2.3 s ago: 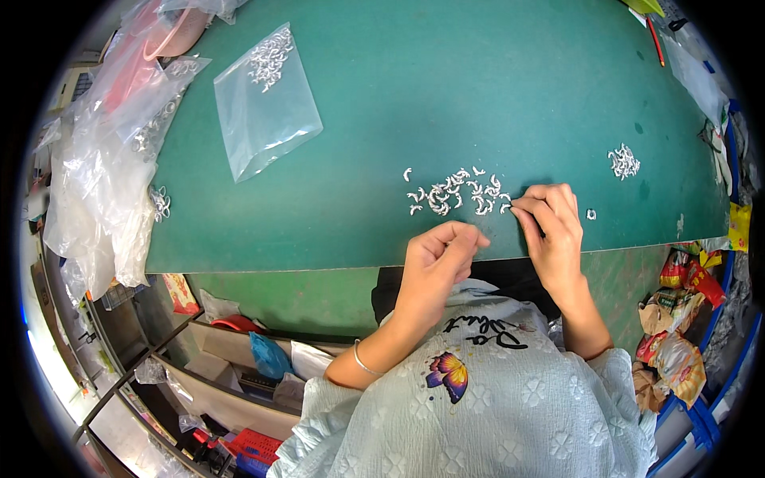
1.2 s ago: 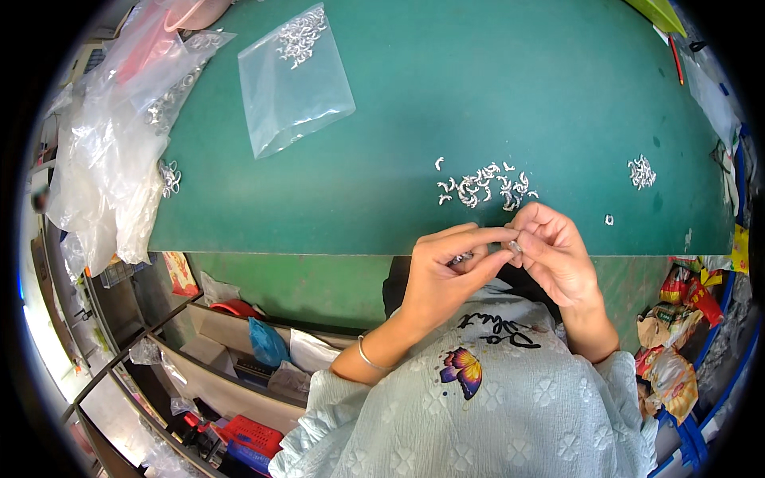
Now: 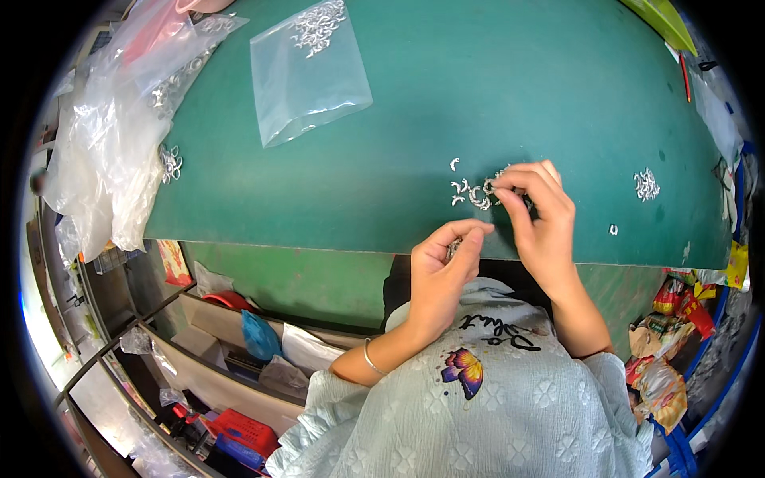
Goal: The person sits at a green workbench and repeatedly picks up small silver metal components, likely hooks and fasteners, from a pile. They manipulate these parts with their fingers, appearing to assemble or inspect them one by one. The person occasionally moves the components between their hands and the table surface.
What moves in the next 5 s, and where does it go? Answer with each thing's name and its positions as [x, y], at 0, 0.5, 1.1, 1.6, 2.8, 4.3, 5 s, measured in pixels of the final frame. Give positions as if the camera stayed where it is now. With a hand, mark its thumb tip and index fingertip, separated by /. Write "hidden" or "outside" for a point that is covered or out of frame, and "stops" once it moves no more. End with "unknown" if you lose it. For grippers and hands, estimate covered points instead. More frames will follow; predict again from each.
handful of small silver metal parts: [454, 249] [465, 256] [466, 249] [439, 248] [457, 253] [479, 242] [500, 245]
small curved silver part: [493, 188] [515, 240] [479, 261] hidden hidden hidden hidden
small curved silver part: hidden hidden hidden [482, 195] [650, 192] hidden hidden
small curved silver part: hidden hidden hidden hidden [545, 200] [560, 195] [546, 233]
left hand: [479, 234]/[488, 229] [507, 253]/[506, 232] [473, 244]/[480, 250] [463, 230]/[474, 227] [496, 246]/[501, 231] [504, 233]/[511, 224] [533, 241]/[536, 232]
right hand: [499, 194]/[500, 185] [522, 240]/[519, 230] [512, 202]/[514, 181] [495, 198]/[494, 187] [646, 198]/[648, 196] [546, 201]/[555, 193] [544, 233]/[540, 232]

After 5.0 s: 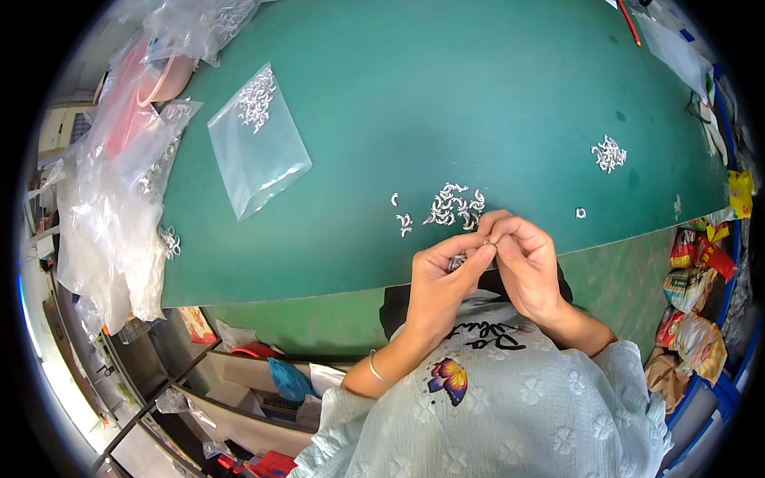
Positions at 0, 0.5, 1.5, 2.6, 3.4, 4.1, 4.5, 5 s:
handful of small silver metal parts: [457, 262] [450, 279] [445, 279] [440, 266] [445, 266] [450, 266] [450, 260] [450, 253]
small curved silver part: hidden hidden hidden [496, 236] [470, 249] hidden hidden hidden
small curved silver part: hidden hidden hidden [496, 202] [496, 202] [491, 252] [484, 260] hidden
left hand: [488, 251]/[492, 240] [486, 265]/[488, 247] [475, 262]/[477, 250] [479, 250]/[474, 226] [459, 251]/[463, 253] [491, 259]/[489, 244] [478, 259]/[480, 254] [480, 248]/[476, 234]
right hand: [495, 241]/[491, 241] [499, 255]/[498, 247] [507, 214]/[506, 187] [502, 227]/[494, 228] [506, 213]/[512, 196] [502, 252]/[504, 243] [504, 220]/[504, 210] [499, 215]/[501, 208]

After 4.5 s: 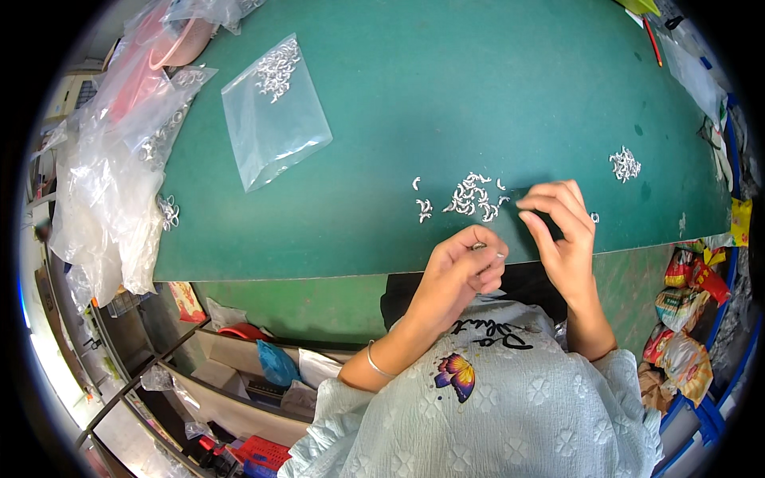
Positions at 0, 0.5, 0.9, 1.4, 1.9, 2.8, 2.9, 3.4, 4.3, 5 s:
handful of small silver metal parts: [466, 251] [466, 245] [470, 255] [473, 259] [483, 261] [482, 264] [481, 264] [462, 257] [467, 278] [469, 283]
small curved silver part: [503, 200] [511, 208] [507, 245] [514, 254] [517, 253] [516, 259] [515, 257] [491, 250] [495, 261] [500, 274]
small curved silver part: [501, 184] [501, 184] [501, 184] [501, 184] [501, 184] [501, 184] [501, 184] [496, 187] [507, 220] [510, 235]
left hand: [495, 252]/[497, 248] [497, 243]/[493, 227] [504, 253]/[501, 243] [509, 261]/[509, 246] [521, 278]/[494, 201] [511, 269]/[504, 240] [509, 264]/[506, 248] [492, 253]/[496, 243] [496, 262]/[495, 234] [508, 278]/[495, 227]
right hand: [523, 217]/[524, 206] [517, 211]/[520, 205] [515, 247]/[518, 235] [521, 257]/[528, 246] [524, 256]/[529, 247] [519, 259]/[524, 254] [519, 256]/[522, 254] [505, 196]/[509, 186] [514, 221]/[513, 213] [514, 238]/[518, 229]

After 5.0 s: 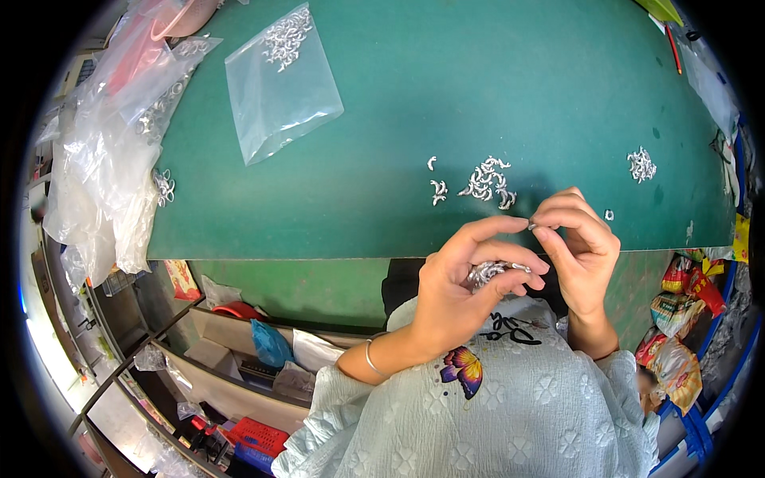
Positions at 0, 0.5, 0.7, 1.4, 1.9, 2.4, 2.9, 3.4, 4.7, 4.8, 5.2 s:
handful of small silver metal parts: [485, 274] [484, 268] [483, 268] [487, 263] [482, 265] [485, 272] [444, 254] hidden hidden hidden [458, 258]
small curved silver part: [520, 266] [520, 256] [519, 254] [532, 252] [535, 258] [538, 272] [641, 163] hidden hidden hidden hidden
small curved silver part: [531, 226] [522, 176] [522, 176] [522, 176] [522, 176] [522, 176] [522, 176] [524, 178] [496, 246] [494, 241] [505, 248]
left hand: [525, 270]/[516, 216] [518, 262]/[505, 205] [517, 259]/[504, 203] [526, 263]/[530, 221] [519, 269]/[526, 246] [523, 272]/[534, 265] [472, 237]/[488, 231] [462, 228]/[483, 222] [489, 240]/[497, 233] [487, 237]/[493, 232] [496, 253]/[495, 240]
right hand: [533, 229]/[537, 219] [531, 261]/[536, 239] [527, 265]/[530, 241] [537, 253]/[542, 242] [539, 258]/[544, 247] [537, 274]/[548, 265] [639, 168]/[641, 167] [531, 180]/[534, 172] [526, 225]/[529, 215] [528, 208]/[532, 192] [513, 208]/[517, 195]

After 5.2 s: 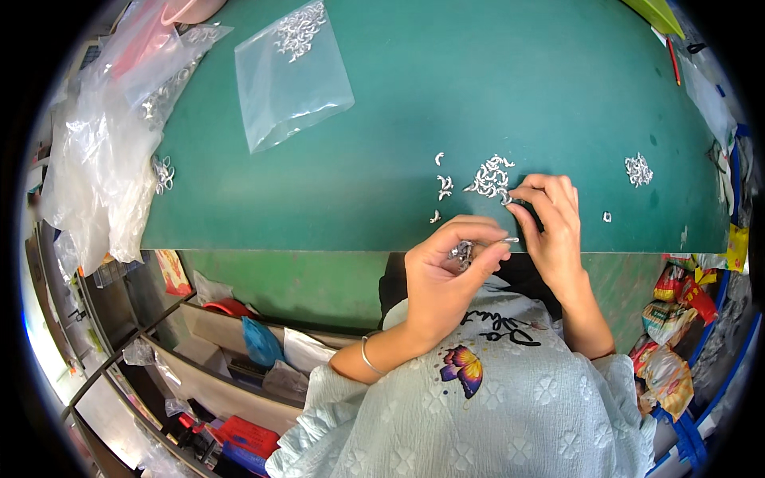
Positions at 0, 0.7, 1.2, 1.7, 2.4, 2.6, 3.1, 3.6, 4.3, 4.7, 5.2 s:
handful of small silver metal parts: [463, 252] [469, 254] [467, 247] [459, 239] [455, 237] [464, 231] [468, 245] [468, 246] [469, 245] [470, 245] [475, 262]
small curved silver part: hidden hidden hidden hidden [522, 190] [518, 200] [526, 225] [551, 212] hidden hidden hidden
small curved silver part: hidden hidden hidden hidden [522, 201] [522, 202] [522, 204] [522, 204] [522, 204] [529, 223] [534, 251]
left hand: [500, 248]/[500, 235] [508, 247]/[505, 236] [503, 242]/[500, 229] [454, 215]/[476, 209] [489, 225]/[496, 209] [508, 222]/[508, 200] [515, 232]/[517, 219] [512, 238]/[515, 221] [469, 218]/[488, 211] [512, 240]/[512, 219] [524, 257]/[525, 243]
right hand: [515, 207]/[520, 194] [519, 206]/[522, 197] [521, 203]/[526, 194] [517, 203]/[524, 193] [530, 197]/[532, 189] [527, 205]/[529, 196] [534, 231]/[538, 221] [565, 214]/[571, 209] [525, 221]/[532, 200] [535, 224]/[538, 217] [536, 254]/[547, 241]

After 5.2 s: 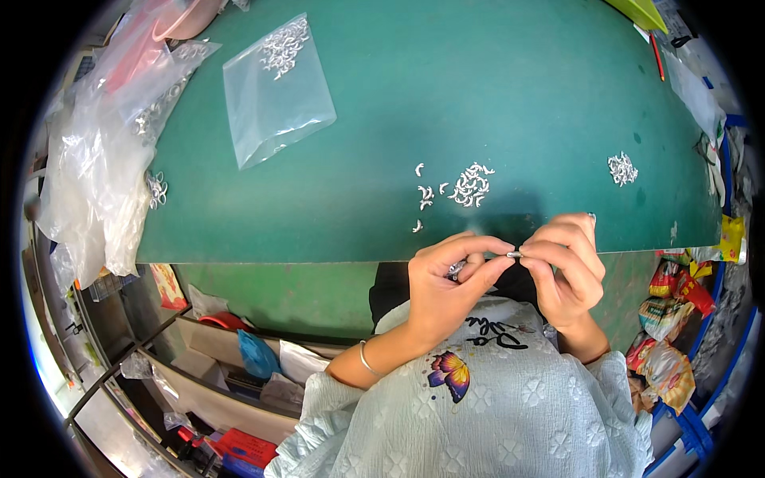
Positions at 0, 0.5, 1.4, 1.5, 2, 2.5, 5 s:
handful of small silver metal parts: [457, 269] [470, 262] hidden hidden hidden [416, 263] [290, 154]
small curved silver part: [417, 226] [417, 226] [417, 226] [416, 224] [432, 232] [467, 242] hidden
left hand: [506, 262]/[505, 248] [500, 263]/[501, 260] [426, 230]/[416, 220] [424, 229]/[415, 218] [422, 226]/[436, 232] [459, 253]/[461, 238] [268, 156]/[274, 129]
right hand: [517, 257]/[527, 245] [517, 251]/[522, 246] [454, 192]/[454, 179] [451, 188]/[452, 180] [455, 231]/[450, 209] [470, 241]/[473, 230] [482, 219]/[472, 217]

